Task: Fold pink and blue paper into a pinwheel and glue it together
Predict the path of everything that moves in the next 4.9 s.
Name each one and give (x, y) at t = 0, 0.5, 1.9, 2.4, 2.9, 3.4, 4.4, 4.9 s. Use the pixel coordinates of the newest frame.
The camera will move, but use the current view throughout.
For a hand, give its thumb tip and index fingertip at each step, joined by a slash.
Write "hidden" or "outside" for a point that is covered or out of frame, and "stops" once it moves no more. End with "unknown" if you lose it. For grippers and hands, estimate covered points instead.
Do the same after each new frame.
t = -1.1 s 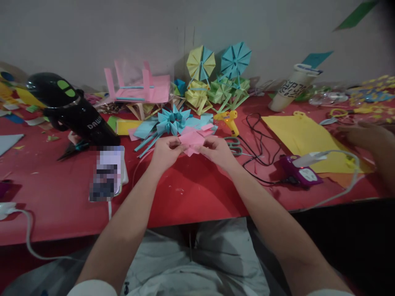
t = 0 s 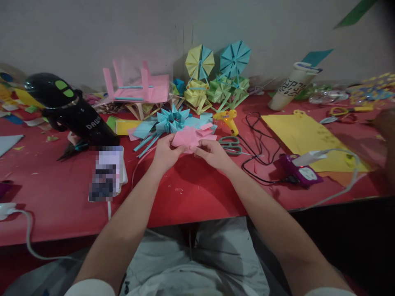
folded pink origami piece: (186, 140) (185, 138) (187, 154) (189, 152) (191, 144) (192, 143) (189, 147) (189, 148)
right hand: (188, 148)/(198, 155) (190, 144)/(194, 152) (188, 153)/(198, 156) (189, 150)/(199, 155) (193, 144)/(202, 149) (194, 142)/(203, 148) (194, 144)/(193, 143) (192, 147)/(190, 139)

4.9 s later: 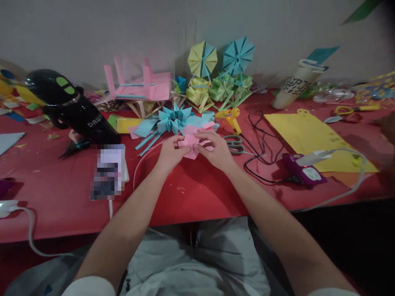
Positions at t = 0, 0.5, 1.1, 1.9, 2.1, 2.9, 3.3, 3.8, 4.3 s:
left hand: (192, 148)/(189, 140) (190, 148)/(185, 139) (194, 146)/(189, 144) (190, 143)/(186, 136) (194, 144)/(188, 131) (196, 143)/(190, 142) (196, 142)/(191, 141) (192, 144)/(188, 148) (194, 145)/(191, 140)
right hand: (194, 145)/(192, 138) (195, 148)/(190, 146) (197, 144)/(191, 142) (198, 139)/(196, 134) (194, 144)/(198, 146) (194, 146)/(200, 143) (195, 147)/(201, 144) (195, 148)/(201, 147) (193, 147)/(203, 152)

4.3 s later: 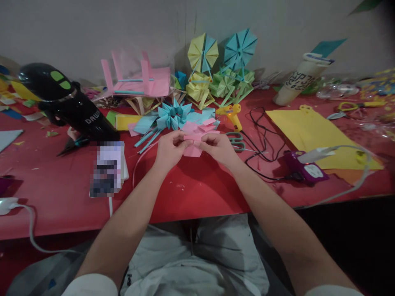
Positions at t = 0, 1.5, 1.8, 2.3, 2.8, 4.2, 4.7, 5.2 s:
folded pink origami piece: (193, 146) (192, 147) (193, 148) (193, 148) (191, 148) (194, 146) (195, 147) (193, 135)
left hand: (194, 142)/(191, 137) (186, 154)/(192, 153) (187, 148)/(194, 145) (186, 148)/(191, 146) (186, 148)/(189, 148) (193, 142)/(192, 146) (193, 143)/(193, 146) (189, 133)/(190, 135)
right hand: (193, 144)/(203, 149) (198, 154)/(194, 155) (199, 149)/(193, 147) (199, 150)/(196, 150) (194, 153)/(191, 152) (194, 141)/(198, 146) (194, 142)/(197, 147) (194, 136)/(204, 143)

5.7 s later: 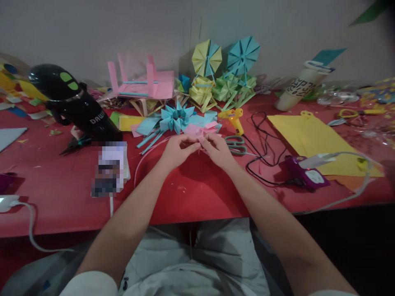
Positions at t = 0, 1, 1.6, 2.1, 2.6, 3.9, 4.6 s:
folded pink origami piece: (197, 142) (197, 152) (199, 160) (198, 156) (200, 161) (195, 152) (194, 150)
left hand: (201, 145)/(200, 146) (198, 146)/(192, 145) (198, 152)/(193, 156) (194, 147)/(194, 152) (198, 151)/(195, 156) (189, 145)/(199, 144) (191, 143)/(194, 140)
right hand: (198, 138)/(204, 147) (196, 147)/(197, 152) (197, 155)/(197, 157) (197, 146)/(198, 153) (196, 150)/(203, 157) (199, 145)/(200, 149) (199, 140)/(201, 143)

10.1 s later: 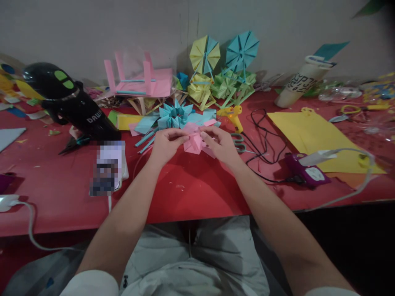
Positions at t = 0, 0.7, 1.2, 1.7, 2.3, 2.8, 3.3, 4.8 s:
folded pink origami piece: (194, 142) (195, 153) (196, 159) (198, 152) (197, 149) (195, 148) (195, 141) (195, 138)
left hand: (190, 138)/(188, 136) (193, 150)/(191, 148) (195, 153)/(195, 153) (194, 149)/(193, 147) (191, 147)/(188, 140) (194, 146)/(192, 144) (194, 141)/(192, 143) (188, 136)/(192, 135)
right hand: (201, 134)/(198, 135) (196, 142)/(207, 153) (196, 148)/(200, 154) (201, 141)/(202, 147) (200, 139)/(200, 144) (197, 142)/(197, 147) (196, 141)/(195, 143) (200, 135)/(198, 137)

